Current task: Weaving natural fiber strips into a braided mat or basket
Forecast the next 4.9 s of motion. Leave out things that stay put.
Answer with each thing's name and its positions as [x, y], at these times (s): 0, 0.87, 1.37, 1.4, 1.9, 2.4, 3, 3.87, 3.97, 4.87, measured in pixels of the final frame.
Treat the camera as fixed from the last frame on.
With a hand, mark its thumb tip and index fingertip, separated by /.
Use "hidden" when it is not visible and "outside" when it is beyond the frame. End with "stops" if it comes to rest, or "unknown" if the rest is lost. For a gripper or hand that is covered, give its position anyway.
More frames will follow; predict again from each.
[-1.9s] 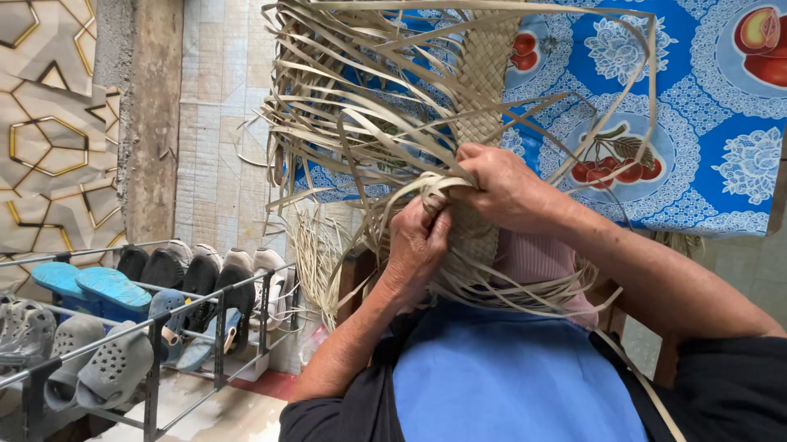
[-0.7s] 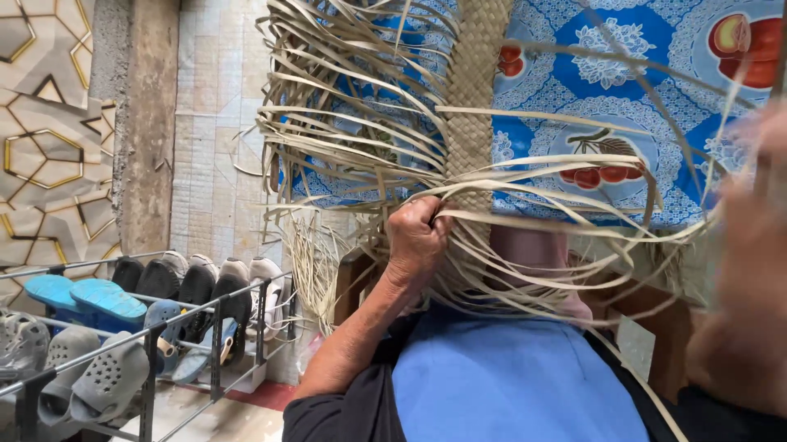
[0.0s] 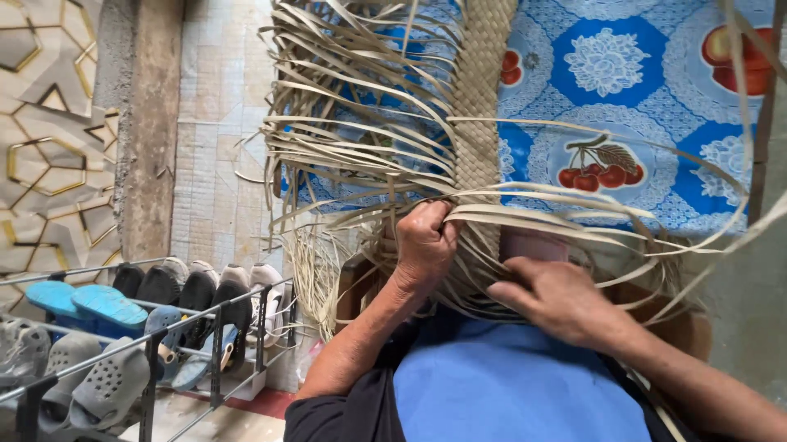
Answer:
woven fiber mat with loose strip ends: [473, 138] [460, 137] [454, 137] [454, 137] [455, 134] [454, 129] [458, 124] [453, 130] [452, 129] [458, 122]
left hand: [453, 214]/[452, 216] [293, 68]/[270, 71] [440, 217]/[416, 227] [436, 214]/[415, 228] [436, 217]/[425, 229] [429, 206]/[417, 222] [442, 203]/[431, 175] [200, 360]/[222, 371] [121, 425]/outside [324, 207]/[311, 205]
right hand: [503, 277]/[508, 270] [559, 266]/[556, 263] [474, 190]/[480, 187] [485, 175]/[490, 176] [443, 195]/[435, 189] [441, 195]/[445, 184] [447, 190]/[445, 187] [450, 190]/[443, 194] [450, 190]/[443, 194] [457, 166]/[449, 150]

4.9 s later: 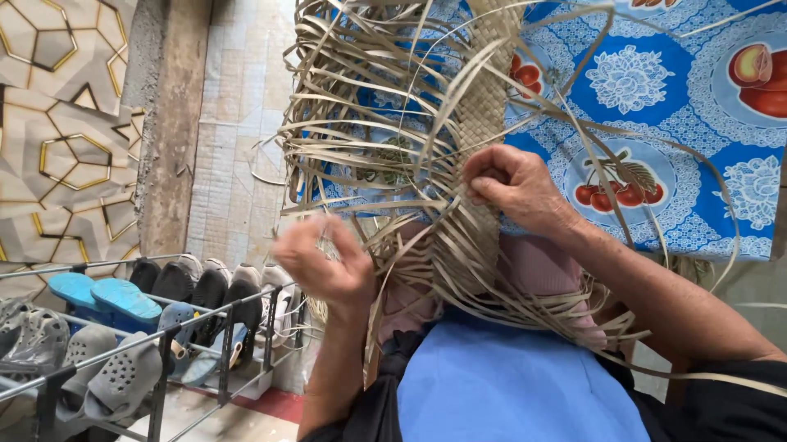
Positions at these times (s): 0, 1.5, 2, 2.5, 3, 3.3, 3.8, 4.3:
woven fiber mat with loose strip ends: [480, 135] [491, 144] [493, 146] [494, 147] [494, 148] [497, 145] [492, 149] [488, 149]
left hand: [343, 214]/[331, 211] [443, 231]/[437, 237] [449, 238]/[443, 244] [451, 235]/[449, 234] [459, 234]/[457, 231] [458, 231]/[458, 224] stops
right hand: [476, 179]/[469, 162] [472, 217]/[471, 199] [469, 225]/[470, 199] [467, 221]/[468, 194] [465, 220]/[469, 196] [469, 217]/[472, 192] [519, 192]/[529, 189] [465, 254]/[466, 251]

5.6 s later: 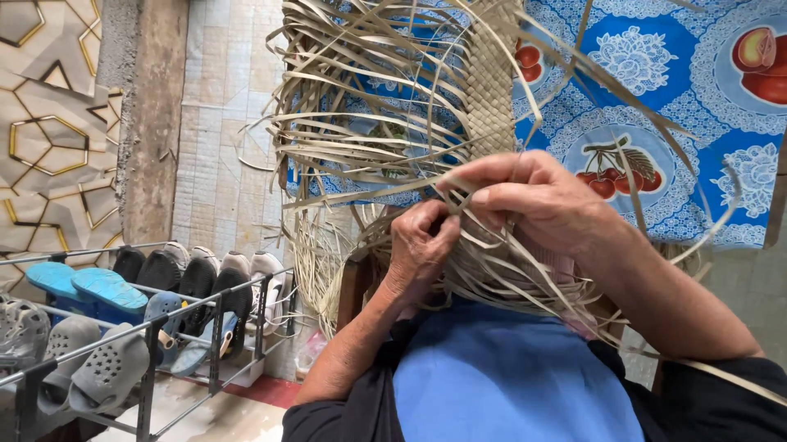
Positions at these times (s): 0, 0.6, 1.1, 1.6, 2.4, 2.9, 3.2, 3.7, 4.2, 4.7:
left hand: [458, 216]/[454, 218] [447, 207]/[451, 212] [455, 209]/[455, 218] [460, 212]/[461, 211] [454, 209]/[451, 220] [454, 200]/[451, 215] [460, 201]/[457, 213] [461, 208]/[461, 211] [460, 207]/[450, 218] [457, 202]/[448, 213]
right hand: [474, 206]/[449, 188] [466, 229]/[466, 222] [483, 225]/[500, 237] [480, 237]/[476, 235] [459, 195]/[449, 190] [482, 229]/[476, 228] [492, 209]/[501, 213] [477, 226]/[480, 227] [474, 200]/[473, 211] [451, 193]/[455, 201]

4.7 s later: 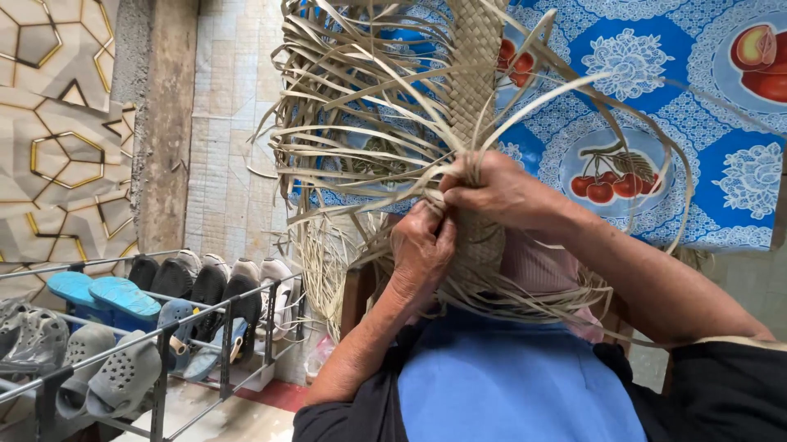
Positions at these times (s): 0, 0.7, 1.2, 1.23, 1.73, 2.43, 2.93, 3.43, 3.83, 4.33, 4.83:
left hand: [453, 207]/[445, 218] [465, 203]/[454, 218] [466, 209]/[460, 213] [465, 210]/[458, 212] [463, 203]/[453, 189] [323, 80]/[318, 76] [532, 230]/[532, 212] [338, 132]/[366, 134] [397, 203]/[389, 213] [457, 214]/[435, 226] [455, 221]/[435, 233]
right hand: [447, 199]/[451, 206] [600, 211]/[610, 164] [504, 245]/[525, 245] [523, 241]/[552, 255] [501, 272]/[522, 264] [552, 243]/[553, 269] [547, 245]/[497, 194] outside/[741, 111] [504, 183]/[506, 160] [510, 144]/[513, 148] [460, 198]/[459, 203]

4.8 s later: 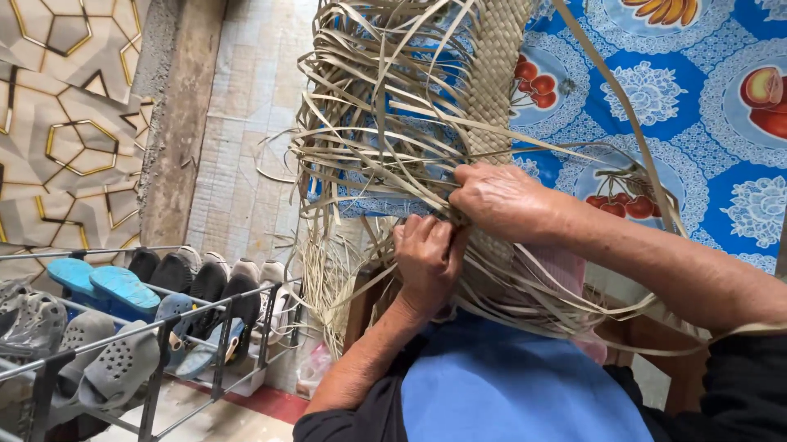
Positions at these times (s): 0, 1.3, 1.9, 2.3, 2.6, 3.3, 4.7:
woven fiber mat with loose strip ends: [484, 142] [489, 144] [487, 147] [492, 146] [497, 148] stops
left hand: [472, 229]/[451, 240] [340, 347]/[279, 385] [451, 222]/[440, 235] [454, 232]/[446, 247] [452, 235]/[447, 242] [458, 235]/[457, 238] [461, 234]/[463, 238]
right hand: [476, 209]/[474, 214] [479, 207]/[461, 182] [512, 171]/[527, 129] [509, 192]/[511, 191] [487, 177]/[485, 178] [482, 222]/[481, 199] [524, 189]/[534, 201]

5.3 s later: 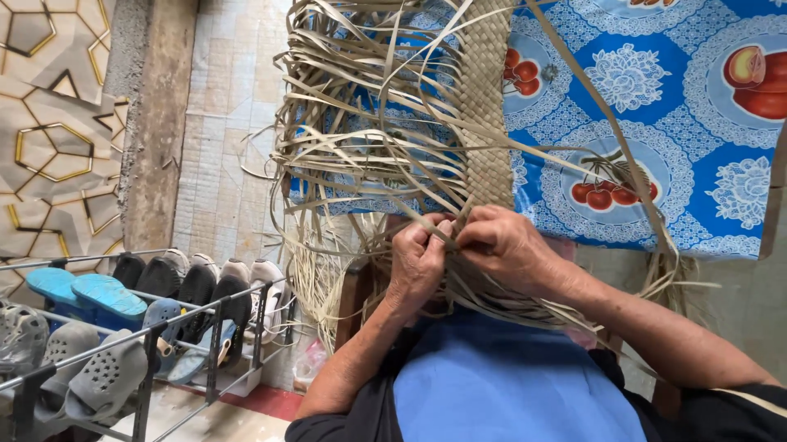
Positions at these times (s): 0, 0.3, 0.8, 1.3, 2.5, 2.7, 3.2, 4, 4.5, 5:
left hand: [448, 223]/[455, 226] [456, 222]/[459, 232] [454, 226]/[458, 228] [455, 227]/[455, 224] [453, 215]/[455, 215] [454, 216]/[454, 214] [456, 217]/[449, 228] [457, 211]/[452, 221] [458, 215]/[453, 225] [452, 206]/[442, 224]
right hand: [457, 256]/[458, 249] [454, 272]/[457, 266] [479, 247]/[489, 254] [474, 230]/[458, 232] [482, 232]/[502, 228] [479, 241]/[490, 242] [465, 214]/[450, 203] [485, 221]/[491, 220] [480, 221]/[482, 233] [470, 209]/[479, 202]

